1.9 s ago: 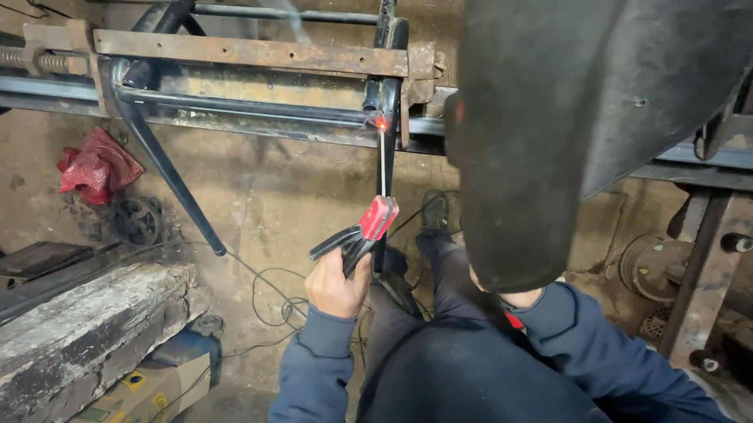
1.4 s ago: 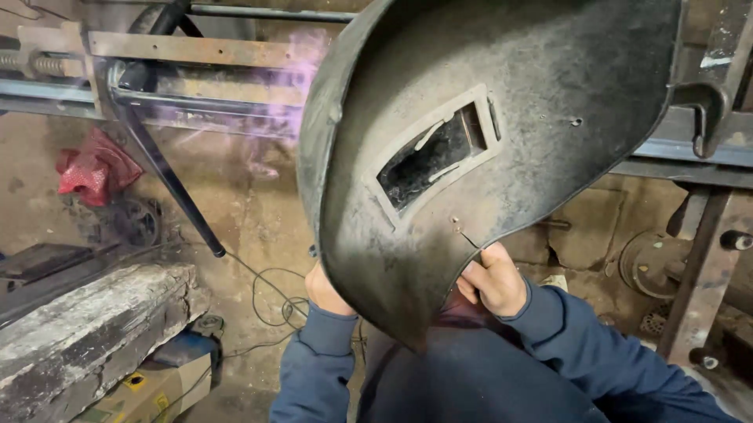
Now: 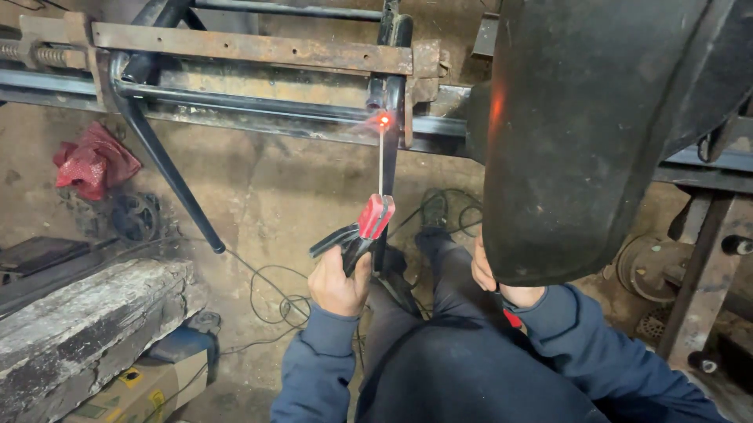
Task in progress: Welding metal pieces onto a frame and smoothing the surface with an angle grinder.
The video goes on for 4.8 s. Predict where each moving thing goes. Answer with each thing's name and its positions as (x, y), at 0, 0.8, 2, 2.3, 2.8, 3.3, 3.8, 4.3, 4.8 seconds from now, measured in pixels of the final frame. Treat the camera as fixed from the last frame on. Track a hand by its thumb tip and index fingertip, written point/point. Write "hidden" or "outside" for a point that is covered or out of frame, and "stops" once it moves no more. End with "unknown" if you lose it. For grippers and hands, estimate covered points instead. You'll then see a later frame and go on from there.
red and black electrode holder: (367, 230) hidden (370, 231) (380, 227) (387, 220) (358, 230) (372, 239) (386, 224) (393, 220)
handheld welding shield: (600, 123) (487, 141) (649, 52) (641, 59) (614, 71) (513, 110) (663, 80) (649, 77) (624, 77)
left hand: (367, 253)/(346, 242) (366, 251)/(349, 235) (371, 248)/(353, 243) (381, 246)/(364, 242) (387, 242)/(369, 232) (382, 246)/(368, 231) (378, 251)/(359, 247) (387, 242)/(369, 233) (392, 238)/(372, 231)
right hand: (492, 238)/(484, 250) (468, 263)/(468, 265) (539, 210)/(505, 216) (528, 221)/(499, 227) (514, 235)/(491, 250) (485, 256)/(469, 251) (548, 223)/(517, 232) (532, 231)/(508, 235) (533, 233)/(509, 248)

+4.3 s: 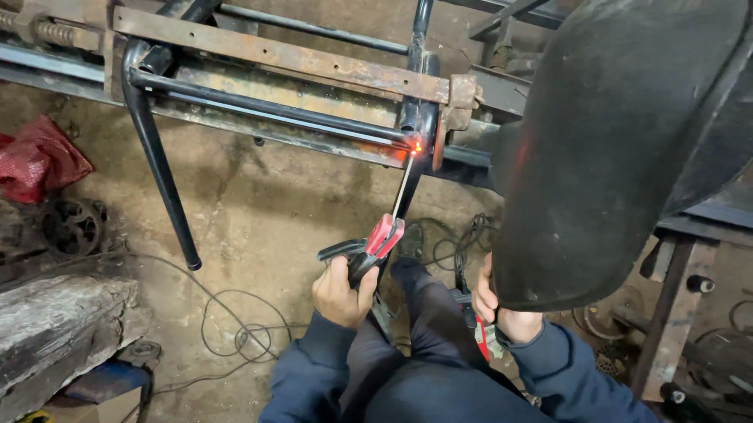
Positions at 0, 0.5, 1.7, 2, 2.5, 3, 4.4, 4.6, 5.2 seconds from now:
handheld welding shield: (618, 147) (595, 144) (626, 141) (629, 133) (624, 141) (537, 142) (640, 144) stops
right hand: (512, 270)/(488, 271) (511, 272)/(488, 284) (518, 263)/(490, 273) (527, 261)/(499, 267) (516, 269)/(492, 269) (488, 283)/(475, 289) (532, 265)/(500, 268) stops

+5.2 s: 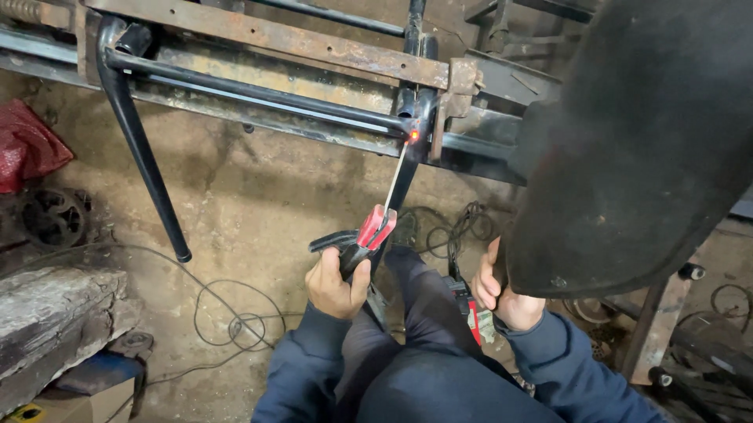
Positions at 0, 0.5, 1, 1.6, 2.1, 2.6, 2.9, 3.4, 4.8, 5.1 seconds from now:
handheld welding shield: (635, 141) (644, 142) (625, 133) (522, 147) (568, 150) (619, 146) (612, 147) (585, 143) (610, 155) (611, 156)
right hand: (527, 256)/(494, 261) (529, 253)/(501, 256) (520, 255)/(490, 259) (474, 283)/(459, 283) (483, 278)/(466, 264) (515, 261)/(488, 264) (509, 266)/(483, 265) (489, 278)/(474, 282) (506, 268)/(486, 271) (506, 272)/(486, 272)

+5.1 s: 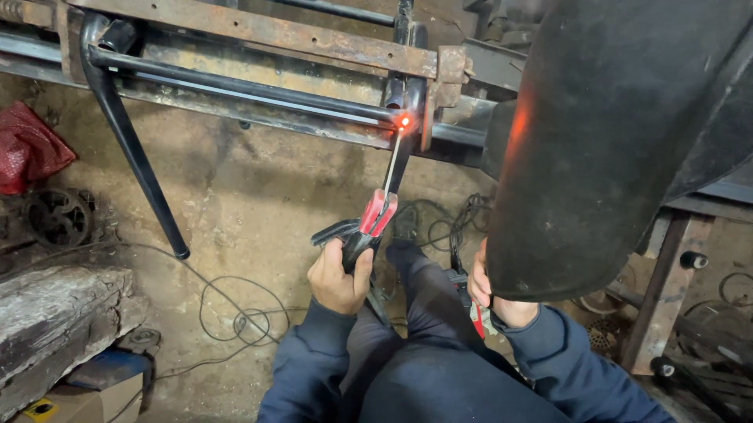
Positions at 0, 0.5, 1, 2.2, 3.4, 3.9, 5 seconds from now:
red and black electrode holder: (369, 227) (372, 223) (365, 229) (370, 225) (350, 235) (357, 231) (377, 220)
handheld welding shield: (612, 135) (573, 130) (535, 135) (627, 120) (506, 139) (658, 123) (640, 114)
right hand: (505, 258)/(485, 259) (497, 259)/(487, 258) (474, 279)/(458, 274) (517, 253)/(490, 251) (470, 278)/(457, 264) (535, 241)/(508, 245) (528, 244)/(502, 249)

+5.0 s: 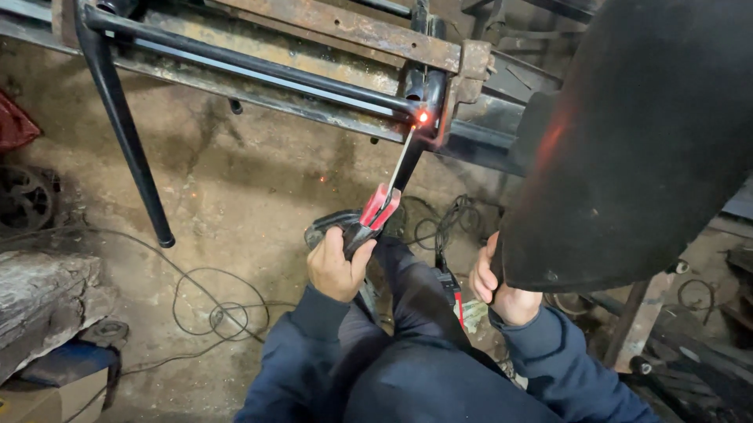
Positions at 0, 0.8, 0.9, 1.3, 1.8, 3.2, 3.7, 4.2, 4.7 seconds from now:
red and black electrode holder: (371, 221) (377, 218) (372, 221) (351, 234) (362, 228) (364, 220) (345, 227) (327, 235) (356, 216)
handheld welding shield: (629, 135) (558, 140) (539, 142) (510, 147) (609, 142) (602, 147) (486, 147) (507, 148) (599, 146)
left hand: (372, 242)/(349, 233) (376, 238)/(355, 228) (377, 239)/(355, 229) (369, 239)/(356, 222) (364, 244)/(346, 231) (358, 247)/(335, 230) (359, 241)/(339, 222) (350, 249)/(334, 228) (352, 243)/(329, 226)
right hand: (519, 252)/(493, 256) (482, 275)/(469, 288) (474, 280)/(461, 291) (465, 284)/(452, 274) (500, 262)/(474, 258) (510, 246)/(485, 253) (464, 269)/(450, 250) (457, 265)/(444, 257) (506, 246)/(479, 252)

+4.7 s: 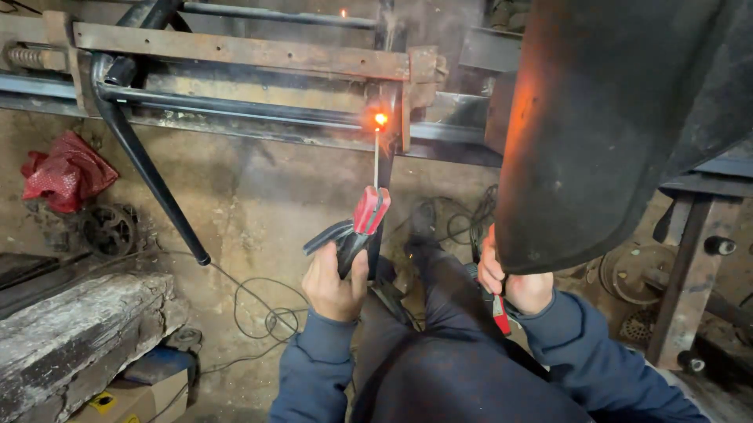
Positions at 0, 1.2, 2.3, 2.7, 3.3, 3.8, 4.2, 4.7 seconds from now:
red and black electrode holder: (362, 226) (356, 236) (335, 175) (412, 165) (435, 183) (511, 214) (556, 22) hidden
handheld welding shield: (612, 118) (552, 137) (605, 207) (576, 181) (584, 173) (685, 280) outside (715, 77)
left hand: (362, 252)/(337, 238) (366, 257)/(339, 241) (332, 198)/(321, 185) (394, 171)/(397, 166) (408, 176)/(418, 175) (474, 247)/(474, 216) (526, 85)/(500, 75) (495, 58)/(478, 38)
right hand: (519, 238)/(495, 246) (480, 267)/(464, 255) (450, 261)/(453, 268) (428, 212)/(436, 200) (433, 186)/(448, 185) (488, 223)/(502, 245) (577, 274)/(576, 286) (638, 188)/(635, 194)

